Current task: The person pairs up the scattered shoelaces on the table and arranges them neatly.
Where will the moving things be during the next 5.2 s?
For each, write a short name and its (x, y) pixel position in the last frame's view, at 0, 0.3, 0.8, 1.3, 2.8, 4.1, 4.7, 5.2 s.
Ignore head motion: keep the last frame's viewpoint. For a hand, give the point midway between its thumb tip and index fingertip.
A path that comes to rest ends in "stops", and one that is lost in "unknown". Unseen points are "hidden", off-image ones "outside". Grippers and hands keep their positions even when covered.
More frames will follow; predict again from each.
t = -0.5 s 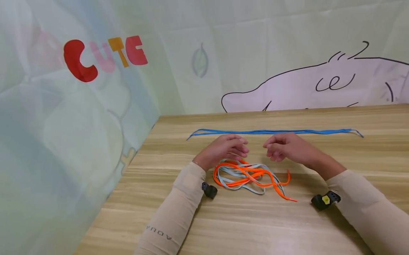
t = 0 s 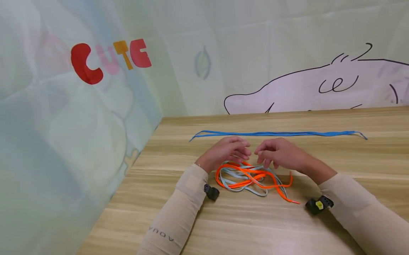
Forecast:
orange shoelace: (249, 174) (249, 174) (248, 173) (248, 170) (245, 154) (246, 124) (250, 116) (253, 118)
left hand: (240, 144) (240, 144) (239, 144) (240, 145) (240, 157) (213, 137) (204, 123) (196, 121)
right hand: (249, 154) (247, 161) (246, 171) (255, 164) (280, 120) (293, 109) (295, 111) (295, 116)

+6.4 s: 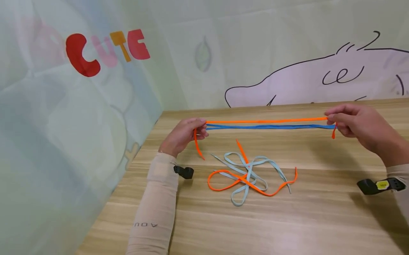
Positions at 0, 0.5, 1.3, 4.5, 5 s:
orange shoelace: (261, 122) (265, 127) (268, 131) (271, 143) (272, 144)
left hand: (199, 125) (199, 130) (196, 132) (193, 135) (213, 137)
right hand: (317, 117) (322, 120) (328, 127) (340, 132) unknown

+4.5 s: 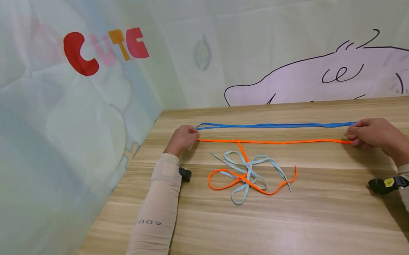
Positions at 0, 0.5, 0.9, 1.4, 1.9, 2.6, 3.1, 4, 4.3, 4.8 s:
orange shoelace: (238, 178) (238, 178) (238, 178) (239, 179) (239, 180) (241, 184) (242, 183) (245, 183) stops
left hand: (192, 134) (213, 136) (234, 152) (238, 162) (234, 167) (234, 168) (244, 163) (252, 160) (255, 155) (260, 147)

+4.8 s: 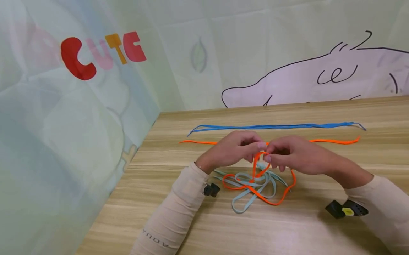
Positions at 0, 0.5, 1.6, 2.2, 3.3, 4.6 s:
orange shoelace: (243, 185) (242, 184) (245, 157) (252, 145) (265, 130) (270, 116)
left hand: (255, 148) (262, 160) (248, 150) (244, 149) (234, 140) (202, 119)
right hand: (258, 160) (267, 141) (299, 110) (314, 105) (330, 108) (334, 109)

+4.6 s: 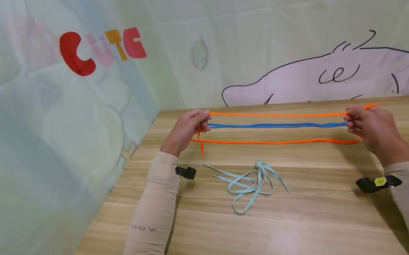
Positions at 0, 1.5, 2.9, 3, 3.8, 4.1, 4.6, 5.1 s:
orange shoelace: (272, 115) (271, 126) (271, 135) (270, 133) (270, 141) stops
left hand: (203, 117) (192, 126) (189, 128) (189, 128) (186, 130) (186, 132) (184, 134) (182, 137)
right hand: (336, 109) (333, 111) (334, 122) (334, 123) (336, 129) stops

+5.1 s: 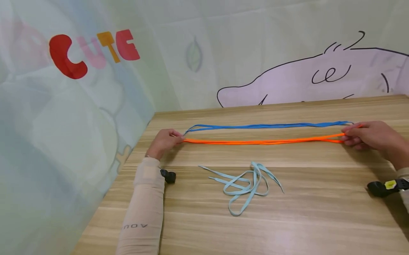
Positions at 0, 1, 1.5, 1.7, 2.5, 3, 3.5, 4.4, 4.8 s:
left hand: (177, 138) (170, 138) (170, 134) (172, 133) (188, 130) (210, 138) (230, 146) (254, 166) (255, 166)
right hand: (330, 131) (337, 132) (348, 125) (348, 124) (326, 126) (313, 128) (300, 130) (268, 145) (263, 150)

